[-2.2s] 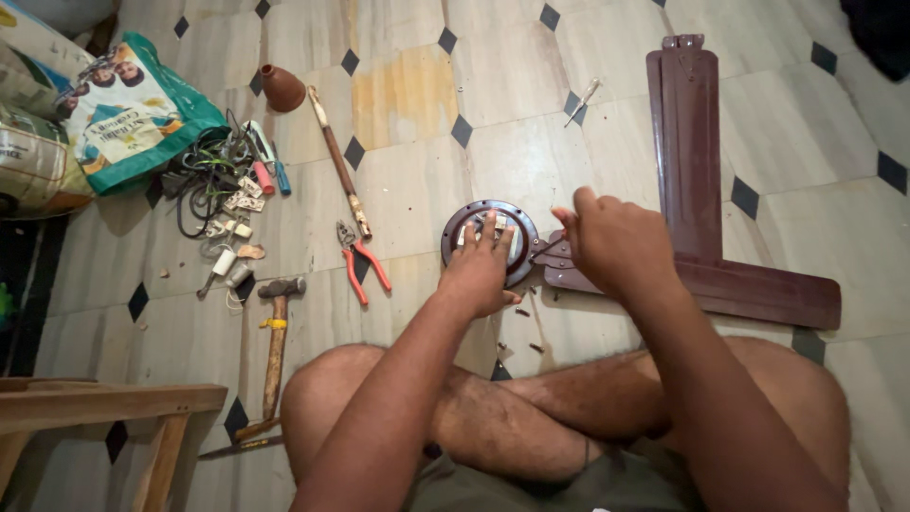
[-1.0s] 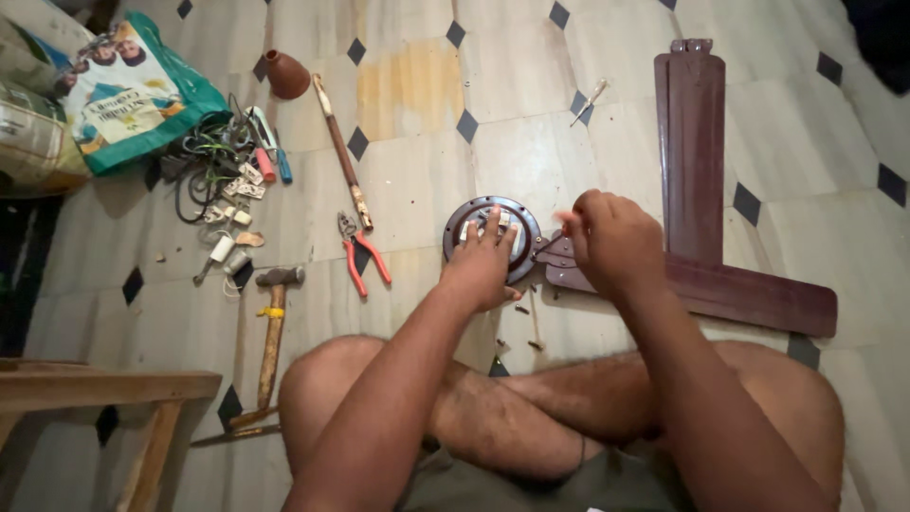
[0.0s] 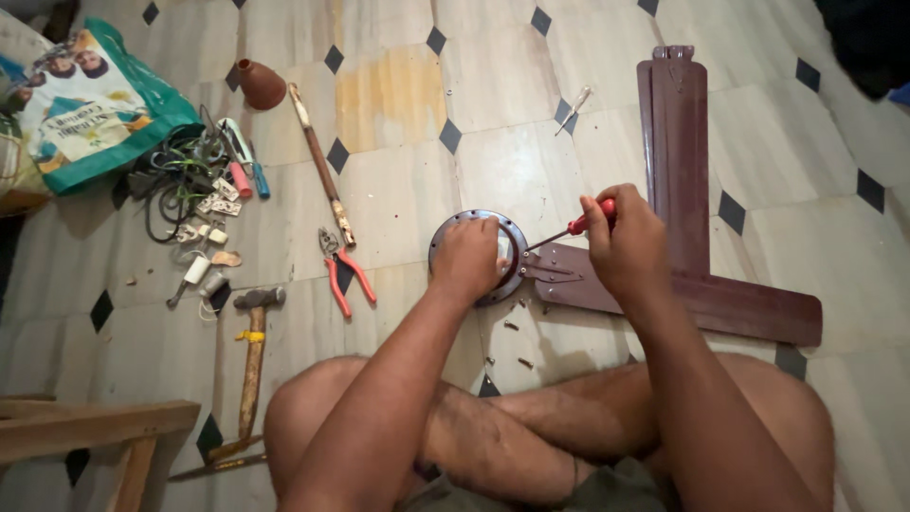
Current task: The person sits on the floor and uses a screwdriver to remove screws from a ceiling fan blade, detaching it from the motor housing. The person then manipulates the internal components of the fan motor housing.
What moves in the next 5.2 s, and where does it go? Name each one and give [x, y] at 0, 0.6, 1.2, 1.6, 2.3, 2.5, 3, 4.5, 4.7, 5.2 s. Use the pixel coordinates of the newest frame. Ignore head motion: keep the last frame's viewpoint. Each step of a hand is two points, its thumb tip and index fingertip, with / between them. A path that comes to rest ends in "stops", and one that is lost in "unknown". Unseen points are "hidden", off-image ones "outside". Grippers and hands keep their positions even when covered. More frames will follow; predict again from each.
red-handled screwdriver: [574, 228] [556, 221] [548, 224] [547, 226] [547, 226] [547, 225] [548, 226] [543, 220] [543, 213] [537, 219]
left hand: [508, 264]/[493, 227] [495, 287]/[490, 235] stops
right hand: [584, 200]/[597, 206] [556, 198]/[576, 199] [546, 202]/[562, 206] [545, 205]/[561, 209] [547, 207]/[562, 209] [546, 204]/[564, 208] [546, 206]/[563, 209] [562, 216]/[535, 195] [537, 217]/[528, 181] [548, 214]/[532, 195]

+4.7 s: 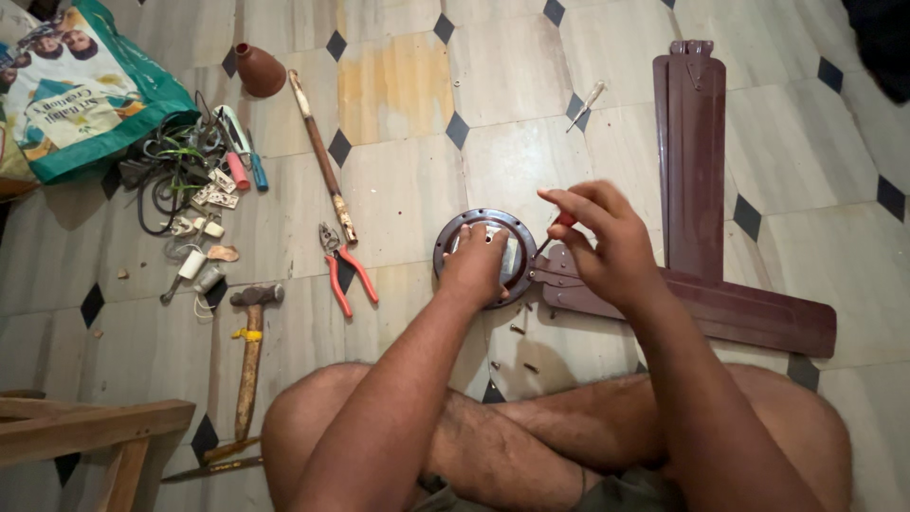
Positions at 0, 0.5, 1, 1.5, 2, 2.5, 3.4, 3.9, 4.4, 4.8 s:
red-handled screwdriver: [557, 228] [551, 233] [567, 230] [561, 226] [573, 235] [569, 232] [578, 233] [591, 245] [580, 233] [580, 235]
right hand: [551, 231]/[542, 194] [562, 229]/[546, 209] [577, 206]/[572, 195] [570, 215]/[575, 207] [581, 212]/[596, 218] [588, 229]/[576, 222] [585, 219]/[613, 220] [588, 219]/[612, 219] [588, 212]/[591, 209] [592, 220]/[589, 203]

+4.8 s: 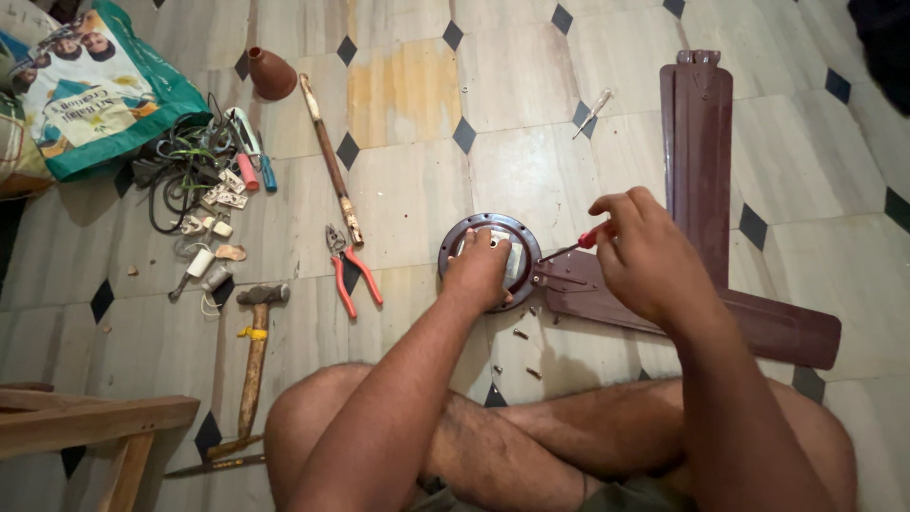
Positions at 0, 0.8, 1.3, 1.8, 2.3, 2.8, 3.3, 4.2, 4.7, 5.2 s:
red-handled screwdriver: [584, 240] [577, 233] [582, 236] [576, 232] [576, 233] [569, 241] [563, 251] [577, 250] [579, 251] [567, 240]
right hand: [597, 226]/[594, 209] [592, 221]/[585, 190] [586, 216]/[581, 196] [591, 223]/[592, 199] [598, 222]/[588, 205] [586, 234]/[582, 213] [577, 254]/[568, 232] [570, 261]/[590, 233] [579, 240]/[576, 227] [574, 247]/[594, 237]

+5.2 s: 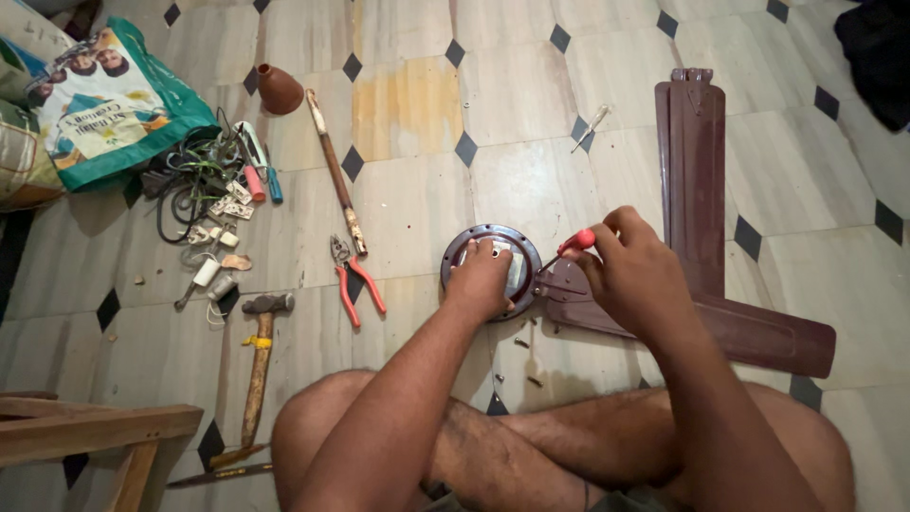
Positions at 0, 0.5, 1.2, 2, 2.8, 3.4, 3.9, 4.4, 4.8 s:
red-handled screwdriver: [566, 249] [572, 246] [574, 244] [577, 247] [581, 247] [571, 257] [583, 253] [580, 253] [587, 249]
right hand: [572, 255]/[591, 246] [572, 248]/[578, 227] [568, 243]/[588, 225] [581, 238]/[596, 232] [589, 217]/[601, 224] [573, 233]/[592, 221] [591, 240]/[590, 226] stops

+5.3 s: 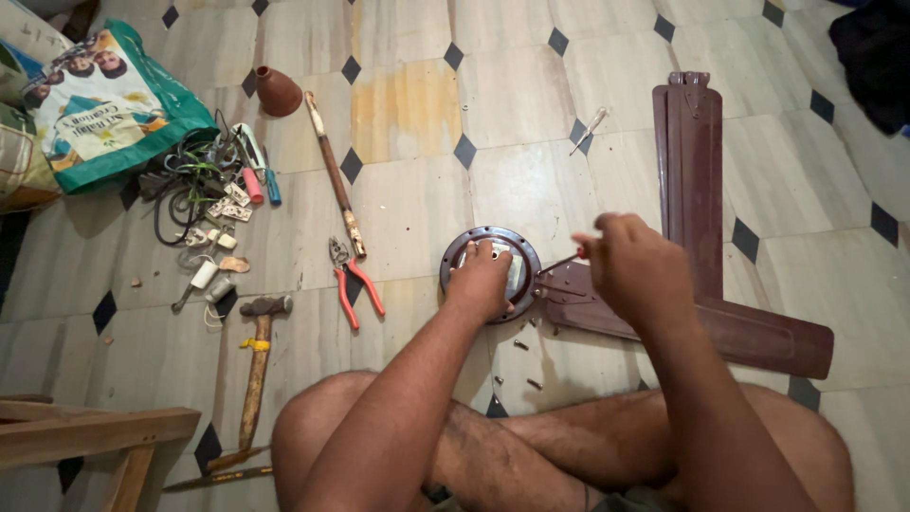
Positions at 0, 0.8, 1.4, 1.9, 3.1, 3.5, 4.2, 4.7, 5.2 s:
right hand: [588, 243]/[603, 235] [594, 267]/[563, 244] [592, 245]/[592, 230] [576, 234]/[604, 217] [609, 255]/[576, 228] [569, 239]/[589, 220] [582, 250]/[598, 227] [568, 239]/[588, 228] [588, 237]/[601, 211]

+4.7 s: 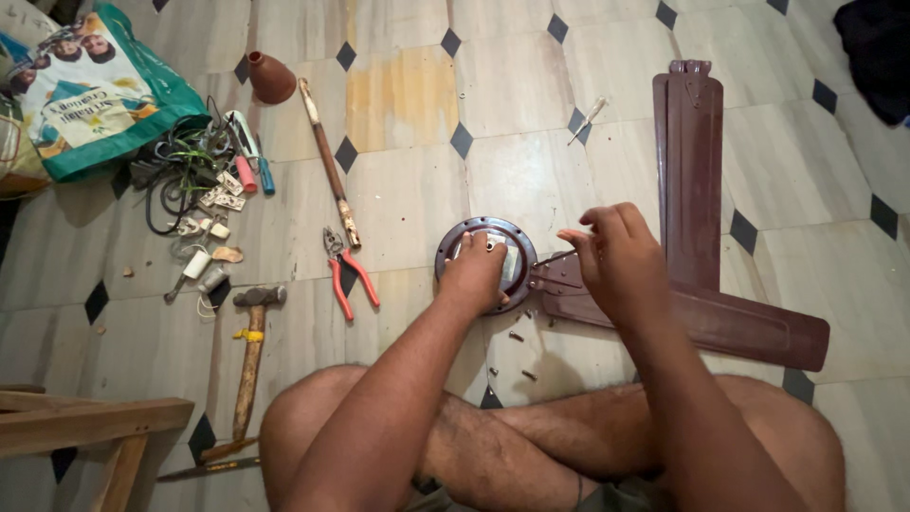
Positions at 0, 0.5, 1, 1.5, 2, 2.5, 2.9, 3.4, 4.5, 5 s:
red-handled screwdriver: [573, 252] [580, 248] [585, 250] [583, 248] [581, 242] [616, 262] [597, 269] [552, 306] [544, 356] [544, 356]
maroon fan blade: [691, 316] [691, 316] [691, 316] [691, 316] [691, 316] [691, 316] [691, 316] [691, 316] [652, 304] [638, 301]
left hand: [505, 304]/[501, 252] [505, 305]/[503, 248] [506, 306]/[502, 251] [503, 306]/[500, 252] [503, 304]/[502, 250] [498, 312]/[509, 248] [503, 302]/[510, 258] [481, 328]/[485, 307] [499, 327]/[487, 305] [505, 316]/[491, 303]
right hand: [566, 232]/[586, 220] [585, 230]/[598, 204] [598, 236]/[605, 226] [583, 218]/[604, 212] [575, 238]/[593, 207] [648, 247]/[657, 232] [647, 256]/[645, 253] [579, 280]/[574, 287] [530, 284]/[539, 278] [526, 288]/[537, 275]

